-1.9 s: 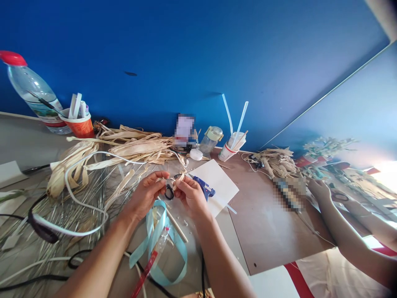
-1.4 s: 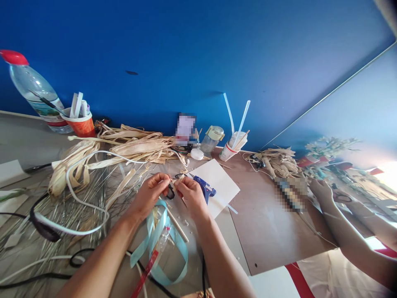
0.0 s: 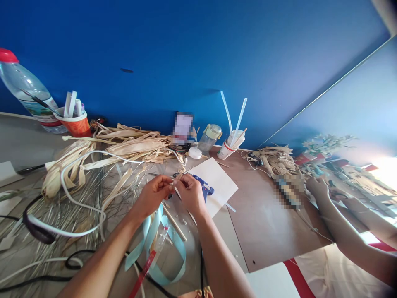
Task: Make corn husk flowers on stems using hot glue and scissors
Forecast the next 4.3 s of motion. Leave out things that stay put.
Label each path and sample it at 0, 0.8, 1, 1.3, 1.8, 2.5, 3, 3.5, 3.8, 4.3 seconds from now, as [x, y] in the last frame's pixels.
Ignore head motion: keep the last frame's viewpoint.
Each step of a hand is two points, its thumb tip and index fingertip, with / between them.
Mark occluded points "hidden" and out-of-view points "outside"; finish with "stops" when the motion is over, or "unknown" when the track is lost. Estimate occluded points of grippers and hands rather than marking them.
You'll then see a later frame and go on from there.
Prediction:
small corn husk flower piece: [176, 180] [177, 178] [178, 179] [177, 179] [176, 179] [176, 180] [175, 180] [156, 167] [142, 161] [139, 160]
left hand: [175, 187]/[173, 183] [174, 184]/[172, 188] [174, 184]/[172, 189] [176, 185]/[170, 191] [176, 186]/[169, 189] [176, 185]/[169, 185] [175, 187]/[174, 191] [159, 172]/[156, 176] [148, 167]/[145, 170] [142, 165]/[141, 167]
right hand: [176, 181]/[176, 188] [180, 176]/[180, 185] [178, 177]/[179, 185] [178, 177]/[177, 185] [176, 178]/[175, 186] [175, 181]/[177, 188] [174, 181]/[175, 188] [167, 194]/[162, 196] [162, 193]/[156, 194] [163, 196]/[160, 198]

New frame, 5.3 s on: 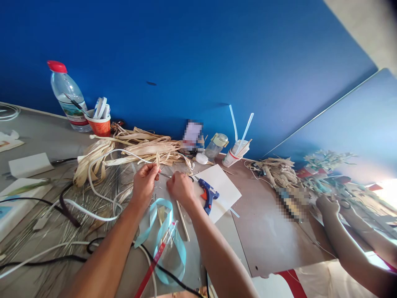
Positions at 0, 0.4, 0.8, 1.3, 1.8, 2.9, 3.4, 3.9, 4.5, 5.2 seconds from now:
small corn husk flower piece: [158, 161] [167, 169] [166, 168] [167, 169] [169, 170] [181, 174] [182, 174] [178, 171] [167, 162] [171, 165]
blue hot glue gun: [208, 192] [208, 192] [208, 192] [208, 192] [208, 192] [208, 192] [208, 192] [208, 192] [207, 203] [209, 190]
left hand: [161, 166]/[159, 168] [171, 173]/[168, 173] [170, 172]/[168, 174] [171, 172]/[169, 175] [173, 173]/[170, 175] [184, 183]/[181, 183] [184, 182]/[180, 184] [179, 178]/[175, 181] [170, 172]/[166, 174] [172, 173]/[168, 176]
right hand: [171, 182]/[169, 184] [171, 184]/[172, 184] [171, 183]/[170, 181] [171, 182]/[170, 181] [171, 183]/[169, 182] [182, 178]/[181, 182] [181, 177]/[180, 182] unknown

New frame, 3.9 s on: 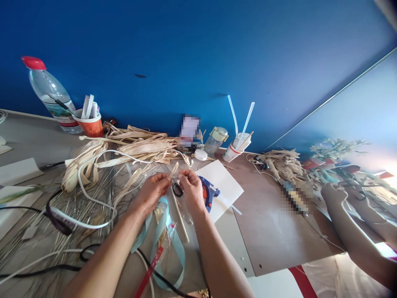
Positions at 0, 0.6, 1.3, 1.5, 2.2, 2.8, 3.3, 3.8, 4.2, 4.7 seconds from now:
small corn husk flower piece: [174, 171] [162, 161] [166, 164] stops
blue hot glue gun: [209, 190] [207, 201] [210, 188] [224, 176] [209, 170] [191, 182] [190, 183] [194, 179] stops
left hand: [175, 178]/[171, 181] [165, 172]/[161, 174] [167, 173]/[164, 176] [168, 175]/[164, 177] [167, 174]/[164, 177] [166, 173]/[164, 175] stops

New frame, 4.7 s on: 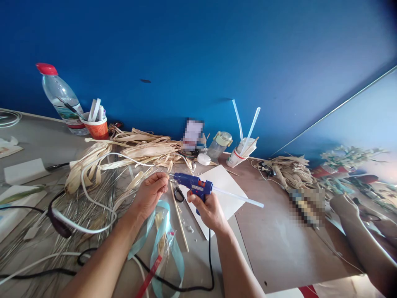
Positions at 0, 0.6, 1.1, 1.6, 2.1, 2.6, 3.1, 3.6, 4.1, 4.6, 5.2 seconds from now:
small corn husk flower piece: [169, 168] [167, 168] [168, 169] [170, 169] [167, 168] [168, 168] [169, 170] [170, 170] [178, 176] stops
blue hot glue gun: [196, 185] [193, 186] [195, 184] [197, 186] [198, 186] [210, 183] [212, 199] [207, 201] [212, 200] stops
left hand: [170, 178]/[167, 178] [170, 178]/[166, 177] [171, 178]/[167, 179] [171, 178]/[167, 179] [169, 177]/[166, 178] [168, 177]/[166, 178] [168, 178]/[167, 179] [170, 180]/[168, 180] [176, 186]/[173, 187] [177, 185]/[173, 188] [176, 188]/[172, 191]
right hand: [190, 194]/[191, 201] [189, 194]/[191, 201] [191, 194]/[189, 198] [192, 195]/[190, 199] [192, 195]/[188, 199] [213, 178]/[205, 181] [215, 193]/[208, 203] [206, 204]/[208, 215] [176, 183]/[175, 183] stops

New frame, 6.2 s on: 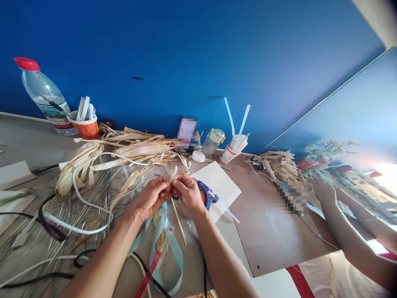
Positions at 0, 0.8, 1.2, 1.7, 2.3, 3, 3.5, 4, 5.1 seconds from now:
small corn husk flower piece: [174, 174] [176, 175] [177, 175] [177, 175] [178, 175] [179, 179] [181, 178] [177, 182] [178, 177]
right hand: [172, 181]/[172, 181] [171, 183]/[173, 184] [174, 183]/[175, 184] [172, 180]/[175, 179] [187, 173]/[179, 177] [184, 175]/[186, 180] [180, 178]/[182, 183] [179, 178]/[180, 184] [176, 185]/[177, 182]

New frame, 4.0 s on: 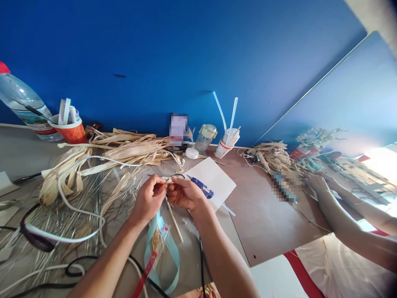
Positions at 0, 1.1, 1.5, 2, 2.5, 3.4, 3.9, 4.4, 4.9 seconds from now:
small corn husk flower piece: [169, 181] [170, 176] [169, 175] [166, 173] [168, 174] [172, 176] [168, 170] stops
right hand: [171, 177]/[172, 183] [167, 184]/[169, 182] [168, 185]/[166, 180] [166, 182]/[168, 180] [165, 183]/[168, 181] [170, 180]/[170, 176] [171, 178]/[170, 175] [167, 180]/[168, 183] [168, 180]/[168, 182]

